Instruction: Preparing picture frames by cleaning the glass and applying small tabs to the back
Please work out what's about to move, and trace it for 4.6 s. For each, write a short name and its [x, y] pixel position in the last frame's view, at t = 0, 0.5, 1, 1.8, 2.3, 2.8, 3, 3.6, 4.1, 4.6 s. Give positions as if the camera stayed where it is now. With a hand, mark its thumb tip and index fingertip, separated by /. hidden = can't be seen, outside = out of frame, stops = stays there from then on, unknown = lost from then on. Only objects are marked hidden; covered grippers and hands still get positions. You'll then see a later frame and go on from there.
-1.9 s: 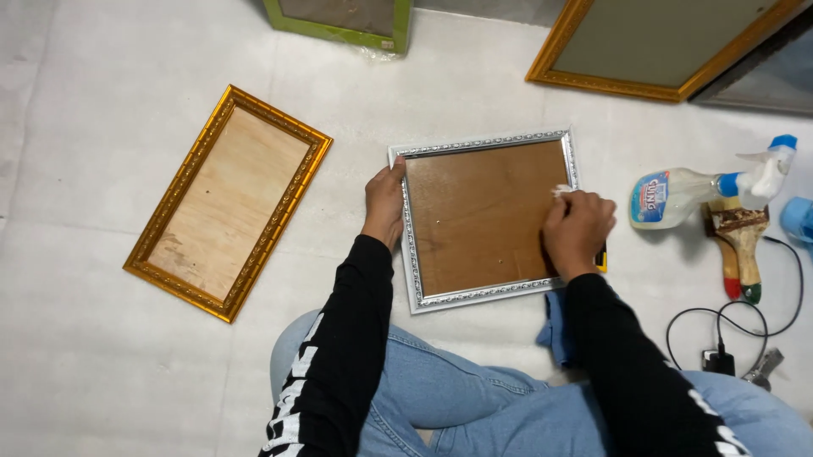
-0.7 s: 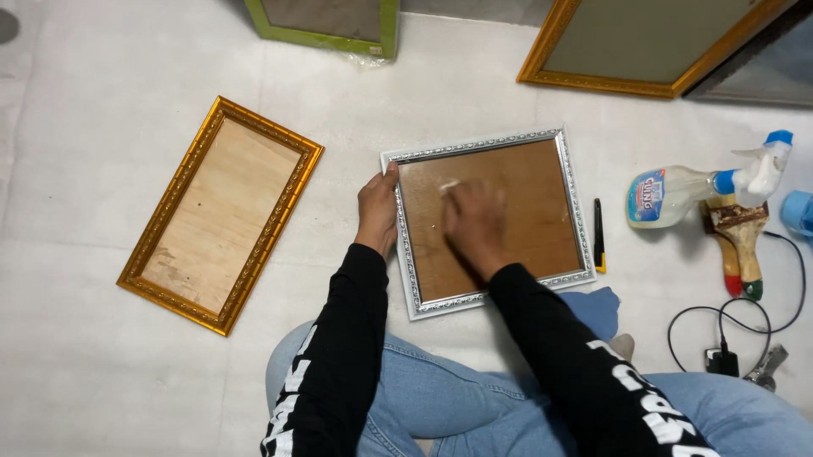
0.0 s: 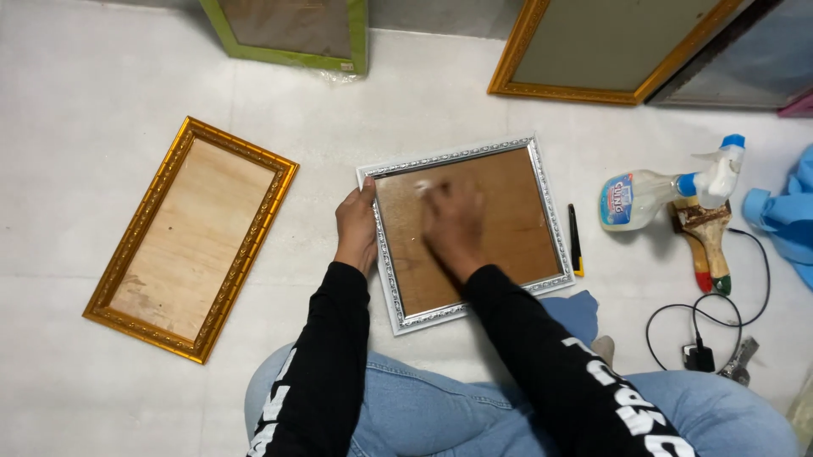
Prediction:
small white tissue wad: [426, 187] [382, 190] [523, 152] [404, 277] [515, 267] [532, 196] [518, 148] [433, 164] [410, 170] [519, 153]
right hand: [424, 200]/[424, 199] [385, 205]/[380, 203] [521, 160]/[523, 160] [404, 297]/[406, 297] [520, 285]/[524, 283] [535, 202]/[539, 204] [521, 156]/[524, 158] [435, 176]/[441, 177] [406, 187]/[407, 186] [523, 160]/[524, 158]

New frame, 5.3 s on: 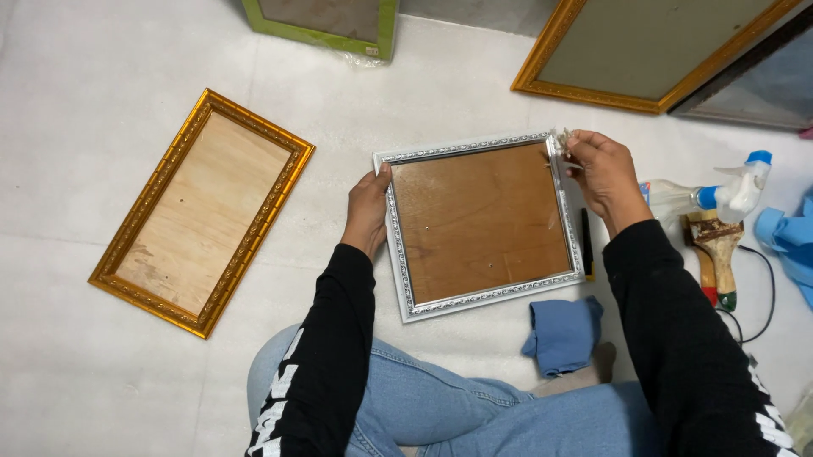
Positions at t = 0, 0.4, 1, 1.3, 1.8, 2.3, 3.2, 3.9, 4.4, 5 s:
small white tissue wad: [563, 141] [534, 218] [534, 218] [534, 220] [450, 185] [406, 215] [531, 240] [452, 286] [431, 282] [448, 253]
right hand: [569, 141]/[569, 135] [556, 173]/[553, 164] [566, 148]/[568, 145] [559, 216]/[548, 211] [454, 187]/[453, 184] [410, 219]/[411, 212] [533, 245]/[533, 237] [462, 298]/[459, 294] [431, 293]/[433, 292] [442, 270]/[442, 265]

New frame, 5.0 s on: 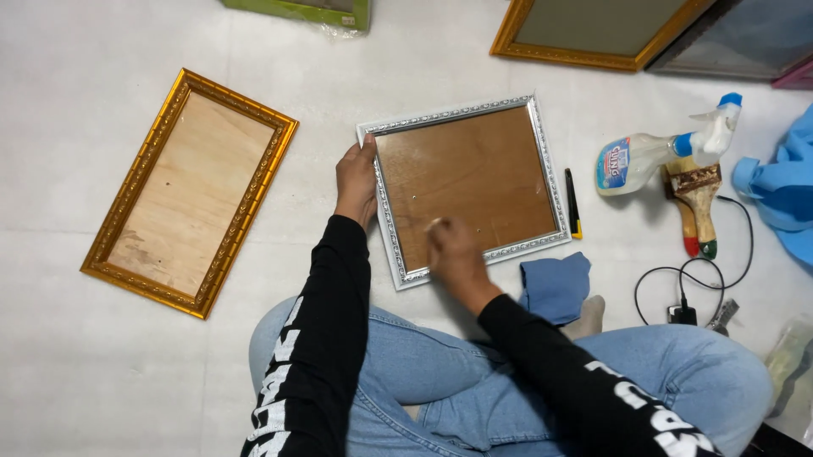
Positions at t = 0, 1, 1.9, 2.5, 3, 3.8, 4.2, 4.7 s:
small white tissue wad: [436, 223] [424, 220] [529, 154] [497, 136] [378, 154] [355, 139] [434, 119] [523, 98]
right hand: [432, 240]/[431, 235] [422, 231]/[421, 227] [531, 159]/[532, 158] [497, 139]/[499, 136] [380, 163]/[378, 159] [367, 133]/[358, 132] [441, 116]/[428, 120] [543, 95]/[529, 103]

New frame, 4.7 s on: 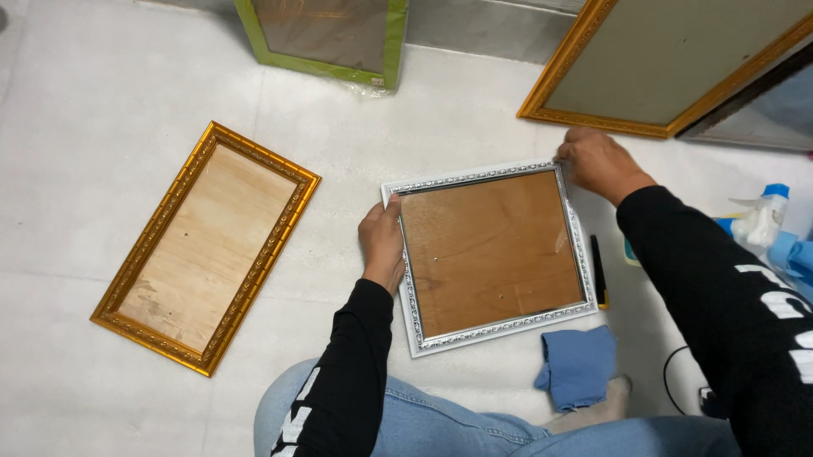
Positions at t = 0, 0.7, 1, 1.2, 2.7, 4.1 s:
silver picture frame: [489, 255] [485, 260] [486, 263] [486, 268] [473, 230] [476, 229]
small white tissue wad: [558, 159] [566, 168] [577, 214] [582, 255] [588, 260] [458, 312]
left hand: [395, 198]/[402, 201] [394, 198]/[401, 200] [399, 201]/[405, 202] [400, 200]/[405, 201] [398, 188]/[361, 171] [397, 271]/[384, 252]
right hand: [579, 158]/[563, 163] [573, 172]/[567, 168] [583, 219]/[580, 215] [586, 257]/[581, 253] [587, 259]/[591, 249] [461, 317]/[462, 310]

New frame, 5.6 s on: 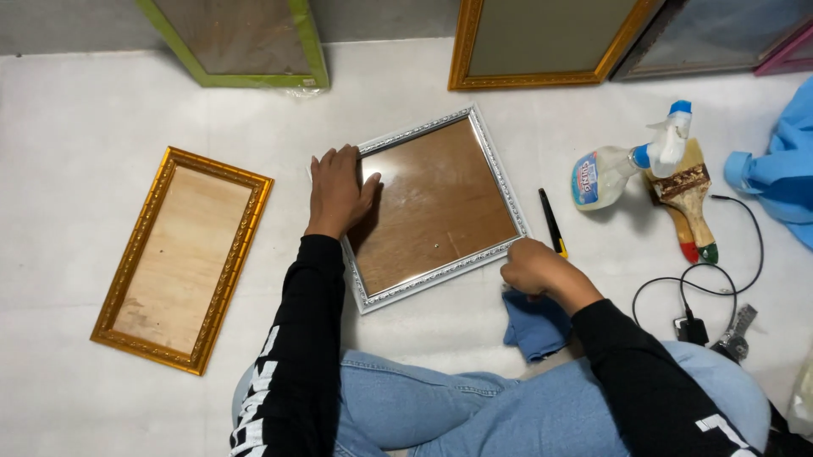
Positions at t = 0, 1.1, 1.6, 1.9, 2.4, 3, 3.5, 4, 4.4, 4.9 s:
silver picture frame: [424, 207] [411, 192] [386, 193] [393, 201] [406, 205] [411, 200] [410, 197] [411, 196] [412, 199] [411, 203]
small white tissue wad: hidden [538, 230] [539, 225] [521, 255] [513, 265] [466, 284] [373, 308] [474, 278] [491, 293] [517, 252]
left hand: [380, 176]/[355, 149] [338, 193]/[305, 213] [328, 223]/[329, 248] [336, 229]/[339, 253] [348, 247]/[340, 264] [356, 244]/[346, 255] [356, 246]/[346, 256] [356, 242]/[347, 254] [358, 243]/[345, 254] [363, 246]/[344, 259]
right hand: [508, 272]/[516, 275] [546, 223]/[539, 221] [546, 219]/[550, 210] [526, 245]/[525, 240] [522, 258]/[523, 254] [475, 282]/[477, 286] [374, 313]/[380, 320] [483, 276]/[485, 279] [496, 290]/[495, 272] [518, 260]/[523, 248]

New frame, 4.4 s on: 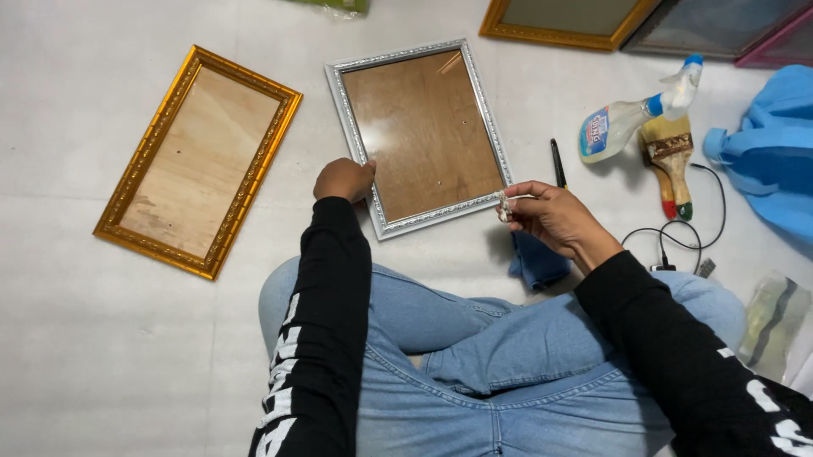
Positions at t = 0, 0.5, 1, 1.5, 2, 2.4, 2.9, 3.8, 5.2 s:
small white tissue wad: [504, 208] [517, 190] [508, 197] [452, 215] [532, 214] hidden hidden [583, 184] hidden
blue cloth: [539, 260] [539, 260] [539, 260] [539, 260] [539, 260] [538, 253] [517, 197] [491, 168] [487, 193]
left hand: [373, 165]/[354, 180] [379, 168]/[354, 183] [371, 166]/[352, 182] [373, 170]/[355, 182] [378, 174]/[355, 182] [383, 177]/[350, 186] [514, 168]/[504, 179] [481, 146]/[461, 140] [354, 145]/[334, 151]
right hand: [509, 205]/[507, 193] [517, 199]/[521, 190] [509, 204]/[515, 205] [457, 220]/[457, 226] [530, 218]/[537, 217] [551, 244]/[547, 221] [530, 172]/[518, 162] [490, 175]/[491, 155] [484, 200]/[485, 180]

